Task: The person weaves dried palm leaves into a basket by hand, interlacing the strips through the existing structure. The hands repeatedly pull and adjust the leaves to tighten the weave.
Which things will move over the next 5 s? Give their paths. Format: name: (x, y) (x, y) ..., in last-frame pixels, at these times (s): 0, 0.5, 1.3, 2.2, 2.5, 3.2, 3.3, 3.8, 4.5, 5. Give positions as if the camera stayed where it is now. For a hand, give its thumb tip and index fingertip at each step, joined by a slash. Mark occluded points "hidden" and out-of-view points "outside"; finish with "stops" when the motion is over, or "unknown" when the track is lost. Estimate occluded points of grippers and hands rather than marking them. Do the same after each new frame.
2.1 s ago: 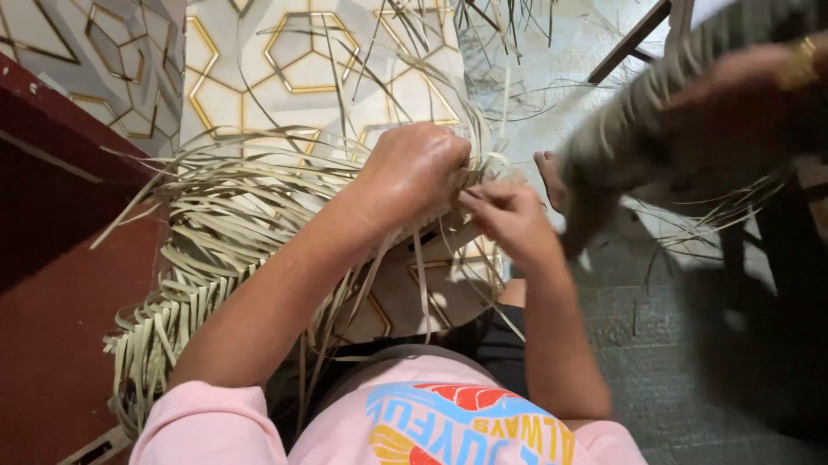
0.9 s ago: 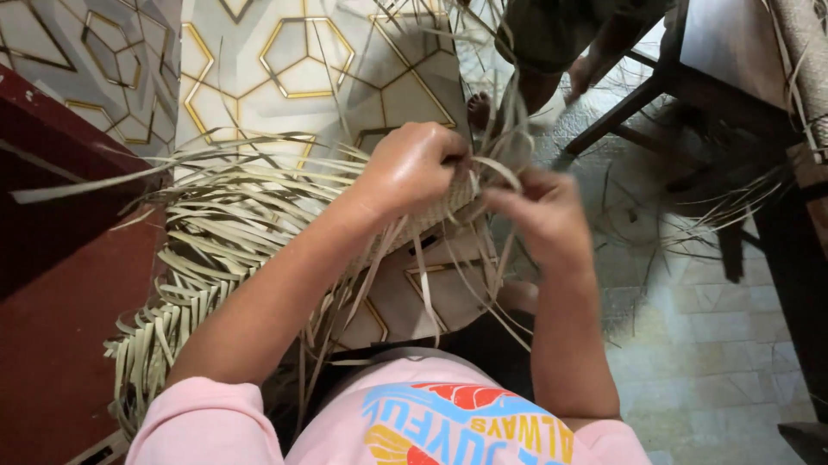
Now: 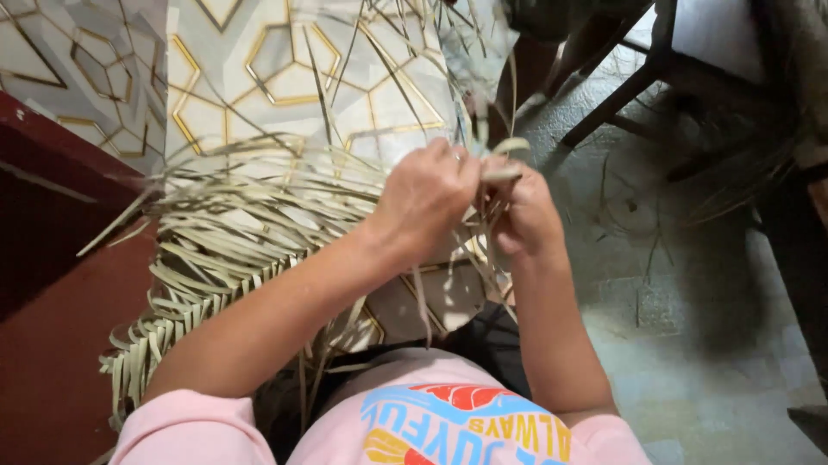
partly woven palm leaf basket: (291, 252) (289, 252) (292, 251) (305, 250) (304, 247) (292, 252) (294, 251) (298, 248) (311, 248) (310, 250)
left hand: (459, 175)/(461, 178) (454, 175)/(450, 175) (449, 163)/(451, 177) (441, 0)/outside (403, 126)/(396, 131) (368, 157)/(376, 168) (348, 148)/(359, 157) (457, 160)/(453, 162) (498, 145)/(503, 164) (547, 154)/(545, 160)
right hand: (477, 170)/(480, 170) (472, 153)/(482, 156) (466, 161)/(474, 149) (471, 263)/(475, 270) (467, 159)/(455, 154) (446, 165)/(453, 173) (449, 166)/(454, 173) (460, 175)/(453, 169) (466, 190)/(466, 185) (462, 192)/(465, 199)

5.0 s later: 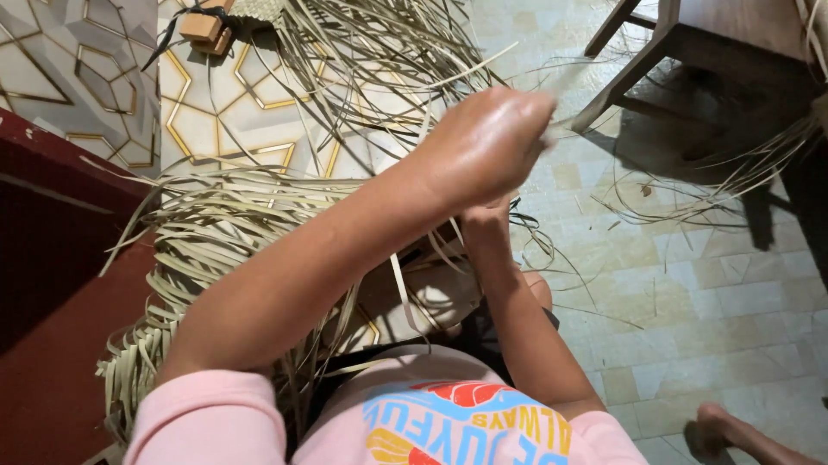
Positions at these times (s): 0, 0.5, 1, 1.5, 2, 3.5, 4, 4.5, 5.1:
partly woven palm leaf basket: (291, 256) (290, 257) (285, 265) (281, 264) (283, 266) (280, 266) (271, 268) (266, 268) (262, 271)
left hand: (524, 148)/(521, 155) (455, 162)/(450, 168) (430, 189)/(435, 192) (224, 73)/(206, 43) (447, 193)/(413, 187) (384, 28)/(382, 3) (407, 172)/(397, 176) (409, 179)/(392, 187) (398, 181)/(410, 185)
right hand: (446, 190)/(449, 197) (451, 186)/(453, 186) (460, 178)/(458, 178) (452, 181)/(451, 191) (452, 183)/(451, 185) (436, 166)/(438, 180) (434, 168)/(440, 177) (440, 171)/(448, 179) (430, 172)/(436, 175)

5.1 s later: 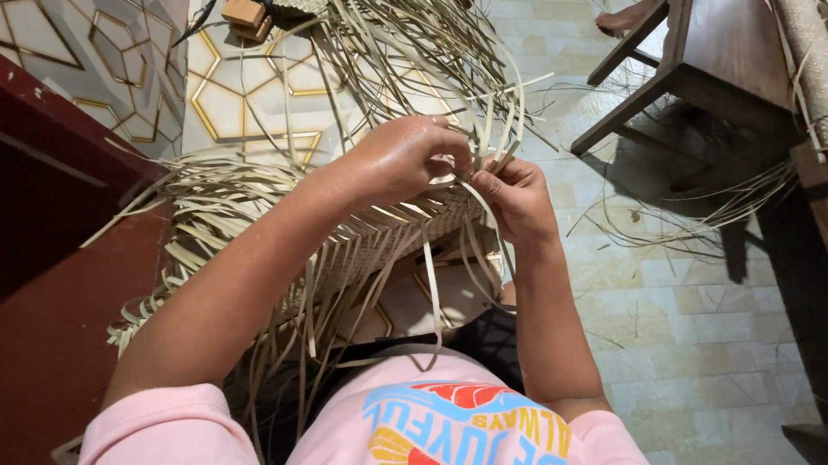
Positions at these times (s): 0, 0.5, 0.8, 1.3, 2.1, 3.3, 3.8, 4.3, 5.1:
partly woven palm leaf basket: (300, 248) (296, 245) (293, 247) (294, 250) (289, 257) (282, 274) (286, 266) stops
left hand: (447, 172)/(458, 177) (457, 177)/(464, 192) (457, 187)/(475, 190) (467, 192)/(481, 194) (459, 188)/(478, 194) (464, 197)/(472, 190) (452, 177)/(466, 174) (472, 174)/(483, 168) (473, 195)/(484, 189)
right hand: (470, 168)/(474, 172) (470, 173)/(479, 161) (483, 161)/(495, 144) (471, 157)/(481, 154) (524, 189)/(535, 200) (509, 156)/(499, 159) (556, 97)/(558, 86) (478, 160)/(487, 157) (532, 111)/(535, 115)

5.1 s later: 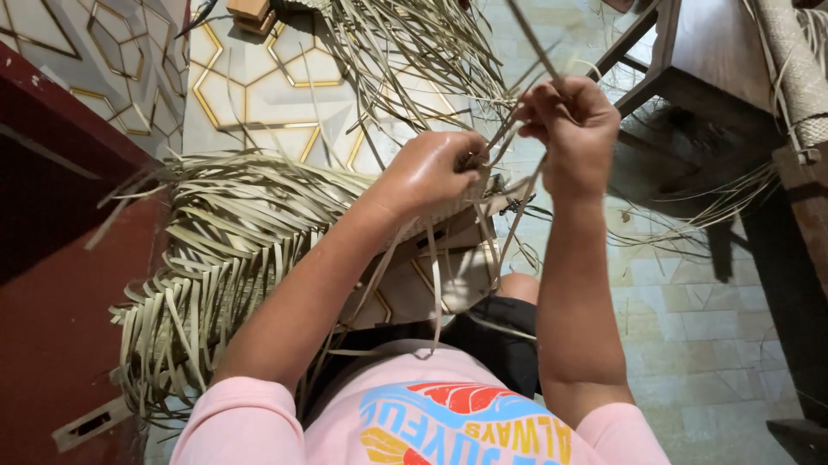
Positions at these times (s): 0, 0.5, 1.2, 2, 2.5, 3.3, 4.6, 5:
partly woven palm leaf basket: (295, 243) (298, 244) (299, 243) (295, 244) (300, 238) (303, 241) (313, 238) (316, 235)
left hand: (476, 177)/(487, 171) (480, 163)/(481, 174) (479, 163)/(487, 177) (482, 168)/(478, 169) (467, 163)/(497, 160) (479, 167)/(483, 174) (524, 42)/(525, 50) (448, 132)/(479, 127)
right hand: (536, 93)/(538, 96) (508, 188)/(518, 176) (476, 193)/(474, 203) (535, 153)/(550, 141) (492, 155)/(493, 157) (507, 177)/(513, 174) (492, 221)/(482, 224) (486, 155)/(479, 151)

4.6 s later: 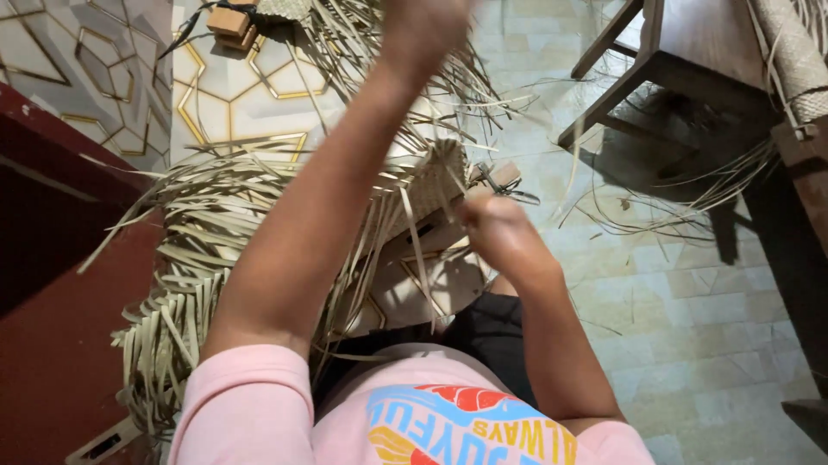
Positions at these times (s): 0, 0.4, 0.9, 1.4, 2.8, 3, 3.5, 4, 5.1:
left hand: (487, 39)/(489, 48) (419, 134)/(451, 127) (441, 142)/(452, 141) (492, 127)/(485, 129) (462, 111)/(467, 94) outside (478, 138)/(436, 143) (465, 148)/(470, 145) unknown
right hand: (476, 219)/(466, 223) (464, 154)/(457, 150) (462, 145)/(459, 148) (462, 154)/(458, 153) (476, 144)/(474, 150) (477, 141)/(474, 145) (467, 136)/(471, 144) (466, 138)/(453, 171) (455, 134)/(450, 142)

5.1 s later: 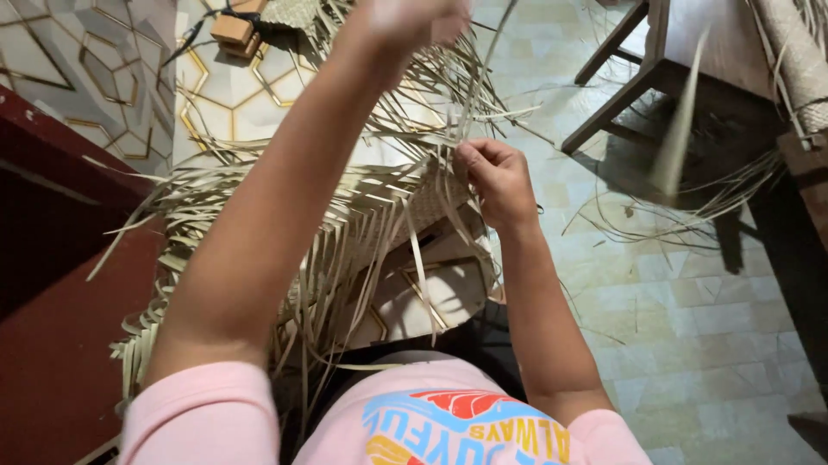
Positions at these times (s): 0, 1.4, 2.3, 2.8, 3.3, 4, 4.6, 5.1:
partly woven palm leaf basket: (300, 251) (293, 252) (282, 257) (277, 256) (275, 258) (276, 258) (276, 256) (282, 251)
right hand: (462, 148)/(456, 156) (464, 152)/(468, 155) (468, 162)/(477, 189) (434, 137)/(424, 132) (435, 148)/(430, 144) stops

